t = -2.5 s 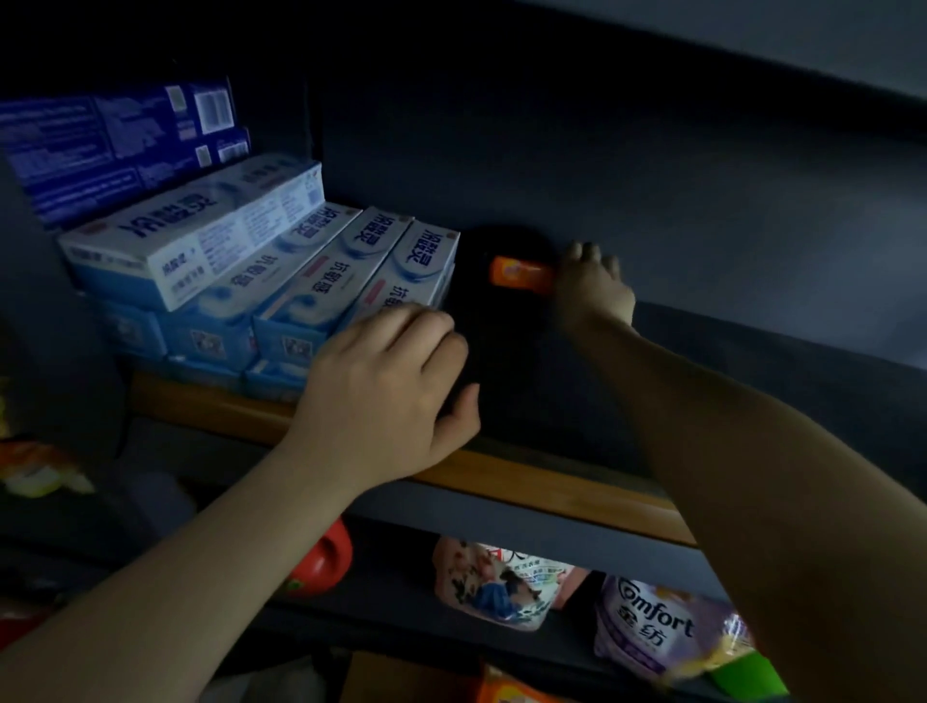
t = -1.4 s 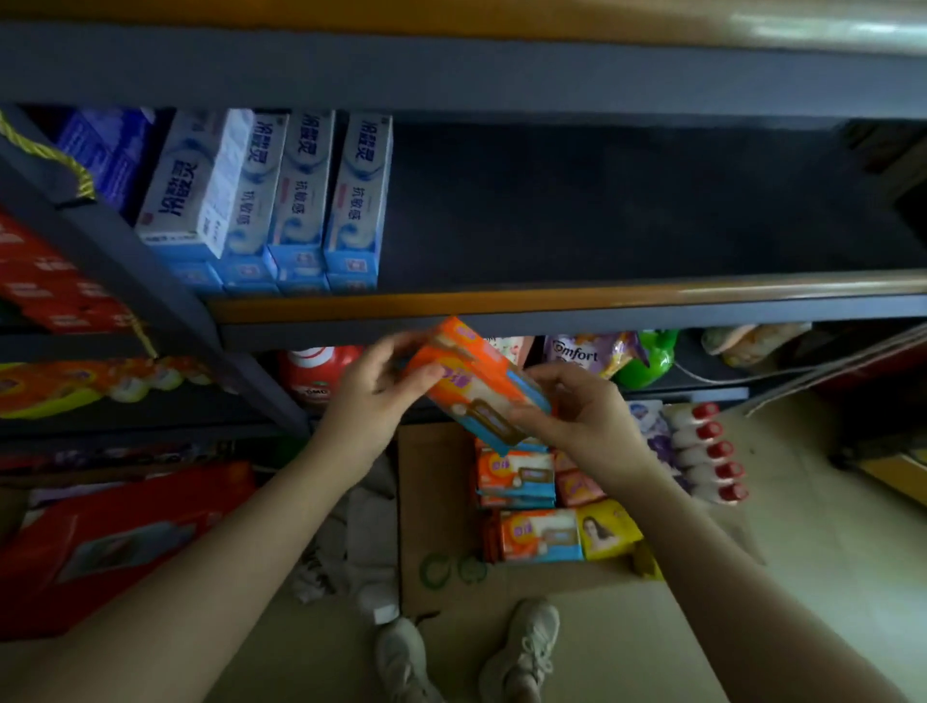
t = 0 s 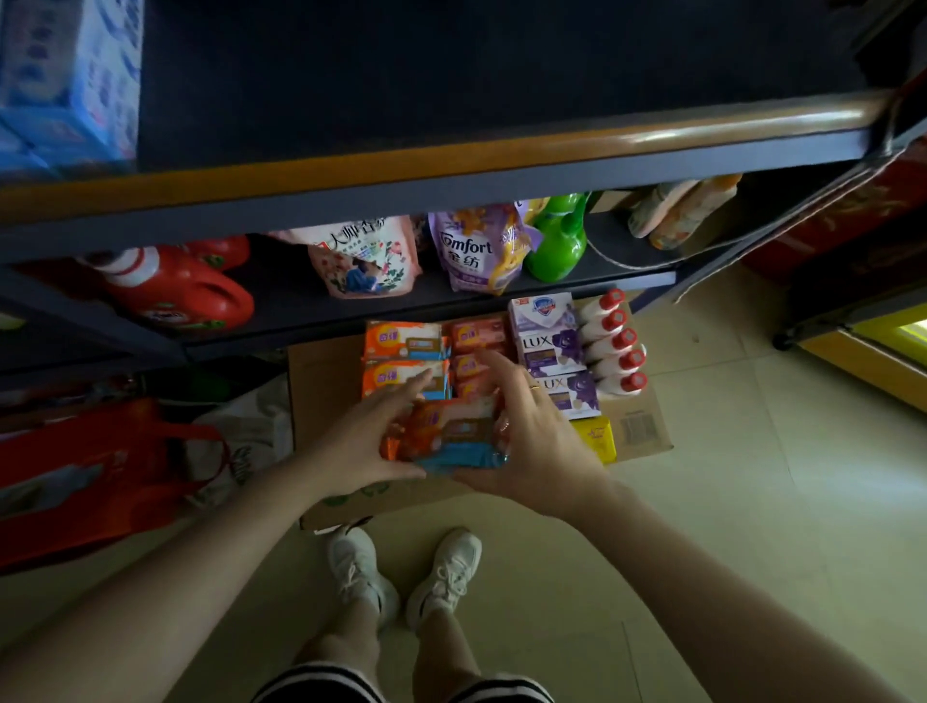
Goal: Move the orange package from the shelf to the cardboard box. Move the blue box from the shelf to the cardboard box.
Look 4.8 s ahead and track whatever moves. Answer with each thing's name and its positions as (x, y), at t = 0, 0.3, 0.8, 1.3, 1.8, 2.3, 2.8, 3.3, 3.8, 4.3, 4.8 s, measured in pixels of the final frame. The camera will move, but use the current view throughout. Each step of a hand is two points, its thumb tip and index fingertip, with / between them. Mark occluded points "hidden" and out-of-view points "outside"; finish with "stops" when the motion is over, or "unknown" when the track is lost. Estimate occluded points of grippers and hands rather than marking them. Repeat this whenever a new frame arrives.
orange and blue soap package: (449, 435) (446, 447) (427, 438) stops
blue and white toothpaste box: (75, 72) (75, 72) (75, 72) (75, 72) (75, 72) (95, 63) outside (166, 316) (306, 408) (312, 445) (345, 490)
left hand: (429, 472)/(435, 369) (443, 495)/(439, 417) (409, 464)/(393, 403) (362, 414)/(345, 367) outside outside outside (128, 242)/(173, 225) (268, 332)/(304, 320) (281, 360)/(325, 320) (338, 555)/(332, 448)
right hand: (450, 474)/(474, 348) (479, 442)/(532, 347) (486, 430)/(485, 418) (450, 404)/(435, 396) (120, 183)/(121, 153) (37, 73)/(142, 82) outside/(59, 252) (90, 352)/(169, 363) (266, 462)/(340, 426) (328, 496)/(326, 468) (405, 462)/(402, 385)

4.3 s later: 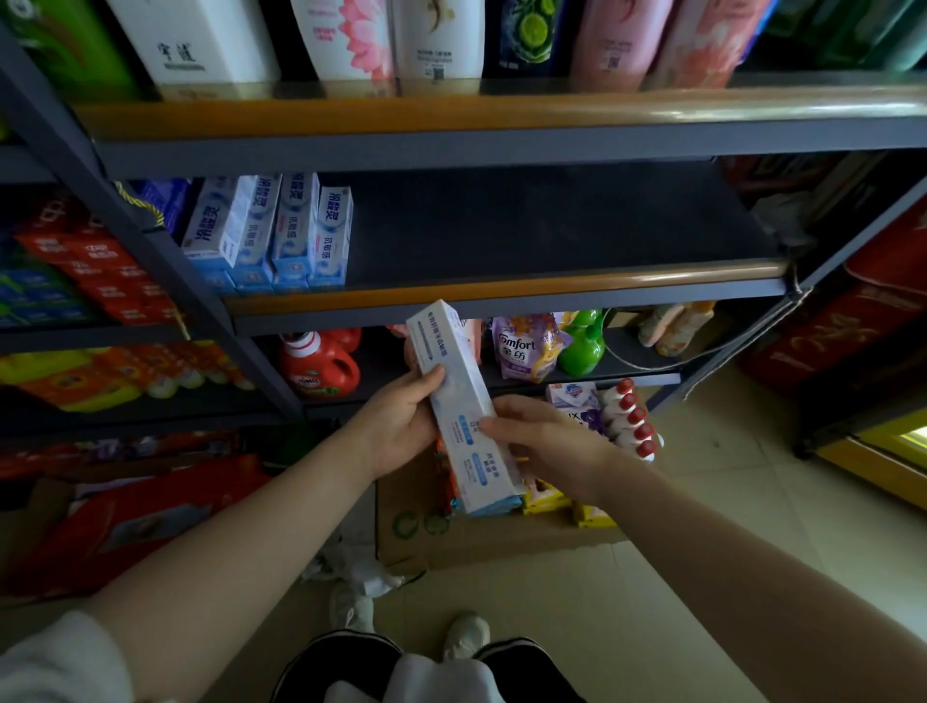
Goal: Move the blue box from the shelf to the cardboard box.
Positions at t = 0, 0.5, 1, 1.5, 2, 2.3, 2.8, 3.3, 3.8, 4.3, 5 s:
blue and white toothpaste box: (463, 409) (481, 426) (428, 446) (403, 475) (425, 463) stops
blue and white toothpaste box: (295, 225) (295, 225) (295, 225) (295, 225) (295, 225) (295, 225) (295, 225) (314, 232) (308, 277) (317, 322) (344, 342)
left hand: (449, 371)/(465, 357) (488, 437)/(488, 392) (429, 422)/(445, 438) (401, 443)/(388, 441) (418, 431)/(414, 435) (419, 439)/(420, 432) (270, 316)/(282, 314) (231, 311)/(242, 307) (287, 271)/(305, 278) (314, 316)/(332, 310) (339, 324)/(365, 320)
right hand: (475, 425)/(468, 422) (500, 433)/(502, 390) (463, 416)/(456, 449) (431, 475)/(440, 480) (457, 434)/(454, 433) (456, 420)/(451, 421) (310, 261)/(310, 236) (301, 256)/(331, 222) (333, 342)/(357, 310) (320, 351)/(327, 345) (339, 371)/(345, 376)

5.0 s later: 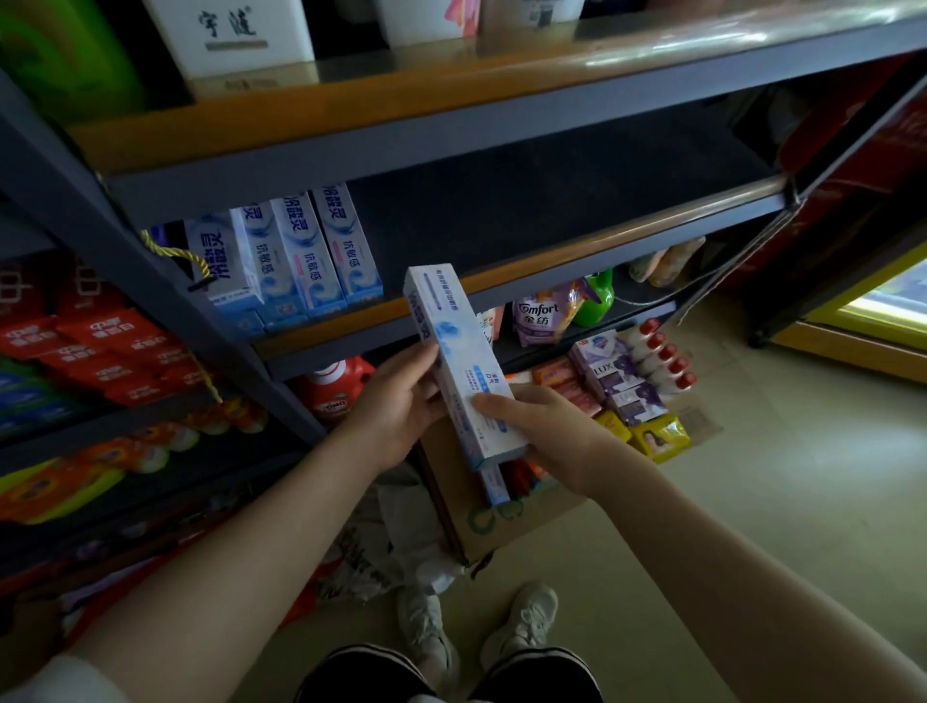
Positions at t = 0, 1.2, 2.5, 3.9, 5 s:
blue and white toothpaste box: (463, 364) (492, 438) (485, 449) (494, 465) (494, 465)
blue and white toothpaste box: (346, 241) (346, 241) (346, 241) (380, 241) (446, 384)
left hand: (439, 344)/(457, 332) (473, 404)/(484, 407) (484, 434)/(470, 425) (327, 343)/(315, 305) (422, 357)/(433, 355)
right hand: (470, 399)/(478, 402) (485, 424)/(492, 448) (512, 413)/(505, 411) (384, 251)/(404, 241) (442, 391)/(445, 404)

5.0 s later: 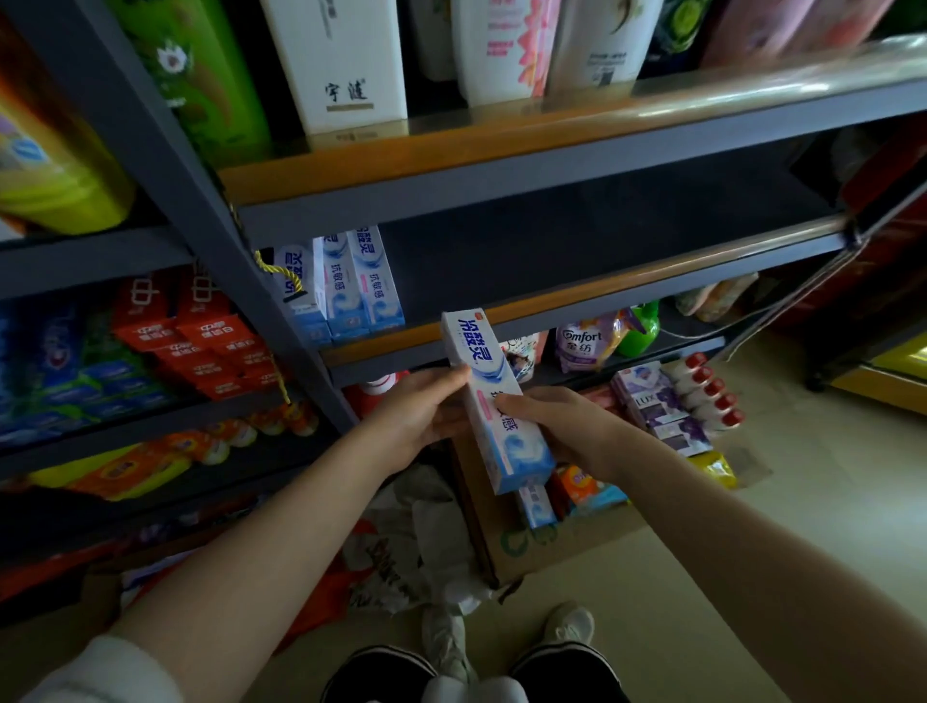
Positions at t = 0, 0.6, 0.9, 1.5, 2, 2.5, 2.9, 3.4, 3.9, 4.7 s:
blue and white toothpaste box: (495, 399) (486, 388) (477, 394) (499, 450) (494, 503) (500, 485) (502, 493) stops
blue and white toothpaste box: (375, 278) (375, 278) (375, 278) (375, 278) (375, 278) (375, 278) (375, 278) (394, 275) (418, 266) (551, 399)
left hand: (473, 372)/(483, 372) (496, 410)/(482, 357) (491, 425)/(474, 366) (485, 432)/(486, 422) (495, 482)/(483, 473) (491, 469)/(491, 465) (411, 388)/(415, 376) (368, 341)/(363, 308) (384, 356)/(358, 291) (536, 372)/(544, 356)
right hand: (491, 404)/(493, 416) (497, 430)/(510, 382) (494, 437)/(501, 375) (518, 449)/(506, 473) (546, 435)/(542, 442) (531, 433)/(524, 436) (449, 341)/(433, 328) (420, 317)/(420, 297) (416, 281)/(447, 275) (576, 413)/(548, 429)

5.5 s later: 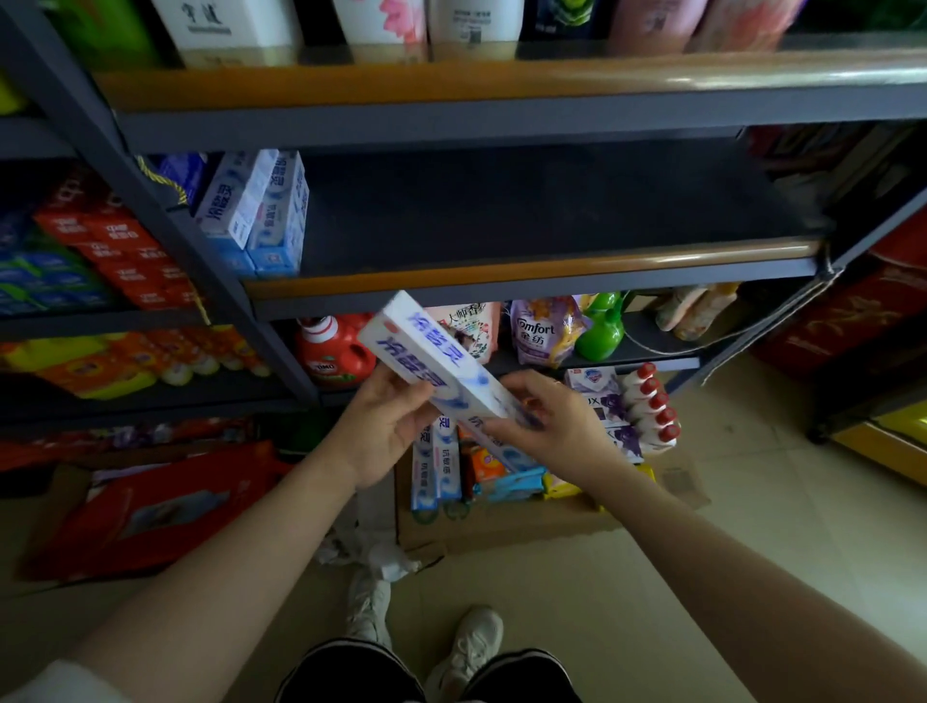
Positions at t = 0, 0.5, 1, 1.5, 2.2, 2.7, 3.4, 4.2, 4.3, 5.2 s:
blue and white toothpaste box: (449, 380) (438, 447) (369, 462) (399, 465) stops
blue and white toothpaste box: (278, 212) (278, 212) (278, 212) (278, 212) (278, 212) (278, 212) (328, 247) (398, 342) (391, 339) (390, 432)
left hand: (450, 395)/(442, 357) (414, 410)/(432, 402) (372, 449)/(365, 435) (400, 449)/(403, 447) (339, 383)/(350, 373) (232, 240)/(249, 216) (262, 270)/(268, 228) (394, 356)/(389, 323) (387, 353)/(380, 323) (398, 431)/(390, 419)
right hand: (483, 418)/(492, 387) (428, 458)/(445, 412) (437, 440)/(440, 439) (442, 430)/(440, 432) (351, 301)/(344, 298) (285, 273)/(270, 229) (341, 274)/(351, 279) (427, 395)/(439, 371) (426, 401)/(436, 357) (420, 431)/(412, 431)

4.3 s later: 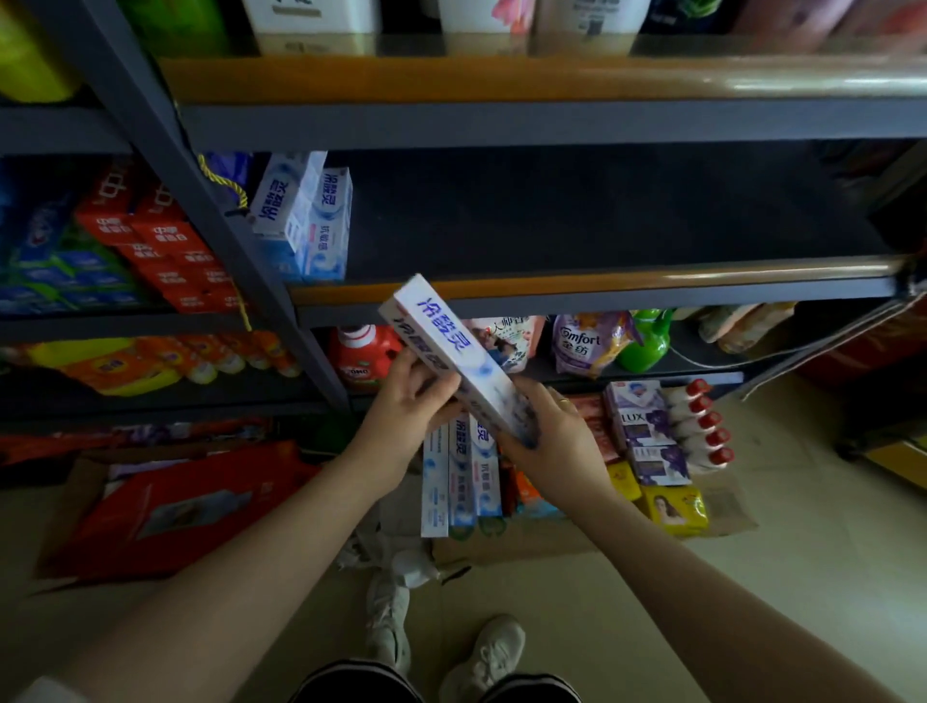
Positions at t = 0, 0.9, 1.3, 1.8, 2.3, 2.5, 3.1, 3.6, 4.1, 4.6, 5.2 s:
blue and white toothpaste box: (459, 361) (443, 455) (427, 478) (454, 475) (454, 475) (454, 475) (454, 475) (454, 475) hidden hidden hidden
blue and white toothpaste box: (287, 199) (287, 199) (287, 199) (287, 199) (287, 199) (283, 200) (328, 273) (426, 363) (385, 443) (73, 572) outside
left hand: (456, 377)/(446, 342) (451, 454)/(440, 439) (452, 478)/(427, 468) (442, 464)/(438, 453) (252, 309)/(237, 239) (254, 322)/(237, 241) (320, 310)/(326, 290) (432, 380)/(436, 337) (399, 428)/(378, 392) outside outside
right hand: (493, 429)/(504, 380) (477, 456)/(469, 456) (489, 451)/(484, 456) (479, 426)/(468, 424) (305, 228)/(311, 243) (274, 213)/(299, 235) (372, 367)/(371, 351) (420, 375)/(434, 342) (365, 488)/(384, 434) (113, 615)/(94, 549) outside

